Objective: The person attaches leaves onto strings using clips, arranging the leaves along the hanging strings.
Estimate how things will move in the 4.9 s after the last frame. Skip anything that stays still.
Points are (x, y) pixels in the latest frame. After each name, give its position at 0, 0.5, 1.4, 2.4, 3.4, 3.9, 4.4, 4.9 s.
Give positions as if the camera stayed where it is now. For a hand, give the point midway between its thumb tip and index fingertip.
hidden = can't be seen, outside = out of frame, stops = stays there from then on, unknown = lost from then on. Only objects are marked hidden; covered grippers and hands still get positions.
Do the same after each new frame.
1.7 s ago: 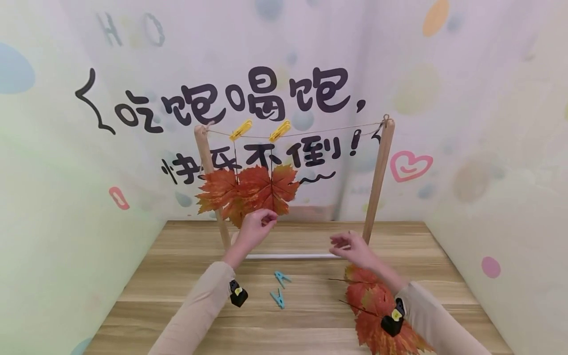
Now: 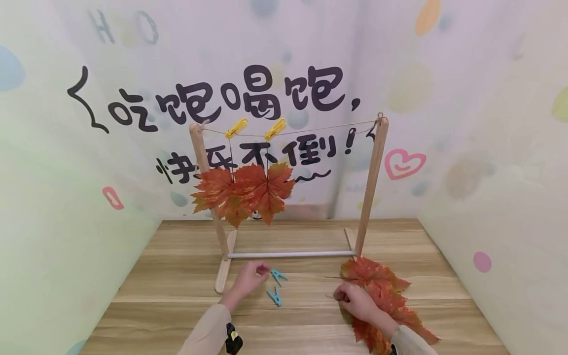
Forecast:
blue clothespin: (275, 297) (275, 297) (275, 298) (279, 295) (279, 249) (279, 221) (275, 187) (275, 168)
red-orange maple leaf: (388, 323) (388, 324) (379, 310) (371, 300) (365, 280) (355, 257) (341, 239) (334, 229)
left hand: (269, 272) (271, 284) (276, 297) (272, 294) (275, 246) (275, 219) (271, 185) (269, 167)
right hand: (336, 299) (337, 297) (333, 276) (326, 264) (325, 232) (321, 211) (318, 193) (316, 181)

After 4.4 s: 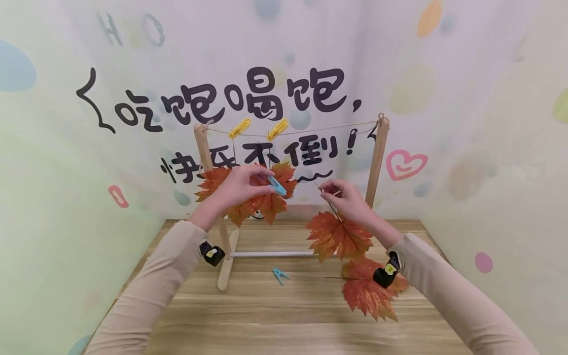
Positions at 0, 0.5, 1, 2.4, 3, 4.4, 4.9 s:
blue clothespin: (277, 186) (277, 167) (279, 142) (298, 122) (302, 124) (305, 129) (303, 130)
red-orange maple leaf: (340, 235) (333, 225) (322, 209) (314, 190) (313, 188) (308, 188) (305, 190)
left hand: (273, 184) (271, 167) (270, 141) (292, 118) (295, 120) (296, 122) (293, 124)
right hand: (319, 193) (317, 180) (313, 160) (310, 144) stops

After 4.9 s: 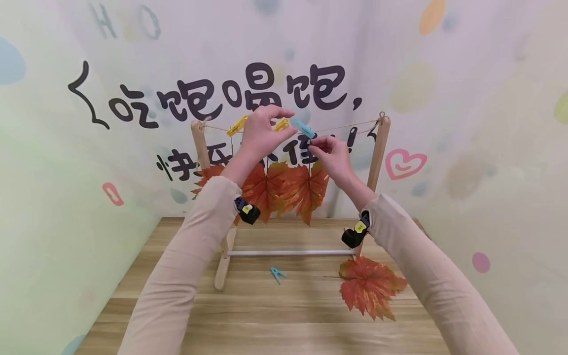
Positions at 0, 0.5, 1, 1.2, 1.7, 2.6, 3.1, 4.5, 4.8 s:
red-orange maple leaf: (369, 286) (369, 286) (369, 286) (369, 286) (369, 286) (369, 286) (376, 281) (369, 300) (370, 298)
left hand: (293, 122) (292, 154) (290, 199) (289, 213) (285, 234) (281, 255) (280, 259) (281, 275) (280, 273)
right hand: (309, 145) (319, 161) (329, 201) (330, 218) (332, 245) (325, 273) (324, 279) (322, 271) (321, 269)

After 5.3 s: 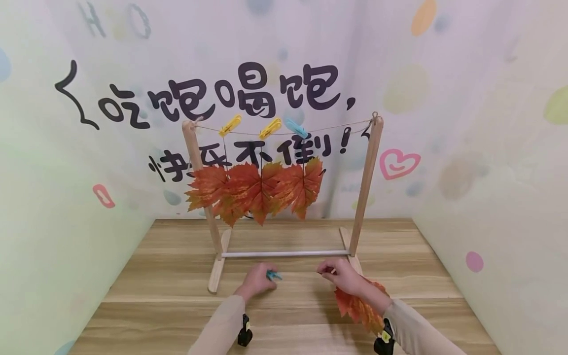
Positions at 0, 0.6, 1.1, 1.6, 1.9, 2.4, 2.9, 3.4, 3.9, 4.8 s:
blue clothespin: (273, 276) (274, 288) (276, 291) (277, 284) (279, 274) (281, 261) (281, 253) (284, 248) (285, 246) (287, 240)
red-orange maple leaf: (362, 302) (365, 305) (364, 307) (359, 316) (359, 315) (362, 304) (363, 291) (366, 277) (366, 261) (364, 214)
left hand: (276, 280) (279, 292) (280, 296) (281, 285) (282, 276) (281, 263) (283, 253) (283, 248) (283, 246) (282, 238)
right hand: (318, 274) (321, 275) (321, 275) (321, 274) (322, 270) (327, 260) (330, 246) (334, 230) (339, 212) (348, 163)

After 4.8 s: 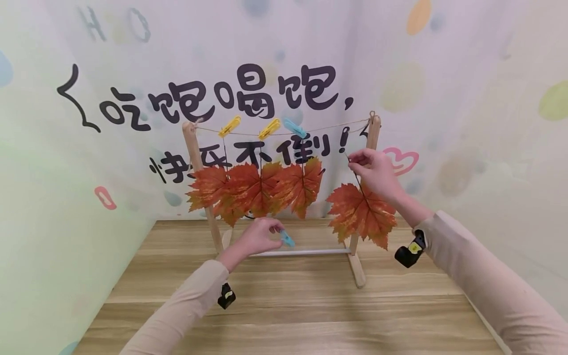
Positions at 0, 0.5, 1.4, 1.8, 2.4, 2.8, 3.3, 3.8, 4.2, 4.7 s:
blue clothespin: (287, 239) (290, 227) (293, 188) (300, 162) (306, 132) (310, 118) (321, 120) (326, 122) stops
red-orange maple leaf: (361, 212) (352, 198) (342, 187) (339, 188) (338, 187) stops
left hand: (282, 237) (286, 225) (284, 188) (291, 161) (296, 132) (302, 117) (314, 120) (317, 121) stops
right hand: (347, 162) (340, 145) (339, 136) stops

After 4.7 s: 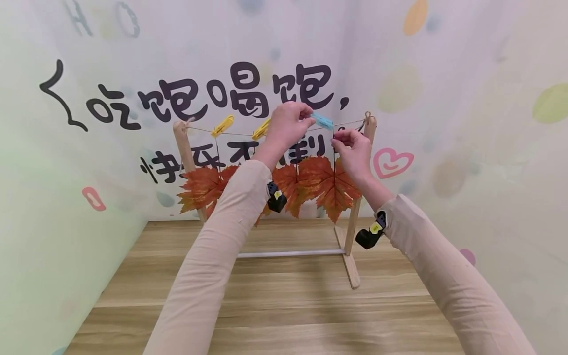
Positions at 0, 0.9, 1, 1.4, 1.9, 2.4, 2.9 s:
left hand: (313, 117) (317, 119) (317, 119) (317, 119) (316, 117) (310, 113) (297, 117)
right hand: (332, 137) (332, 137) (332, 137) (332, 137) (332, 139) (334, 140) (341, 147)

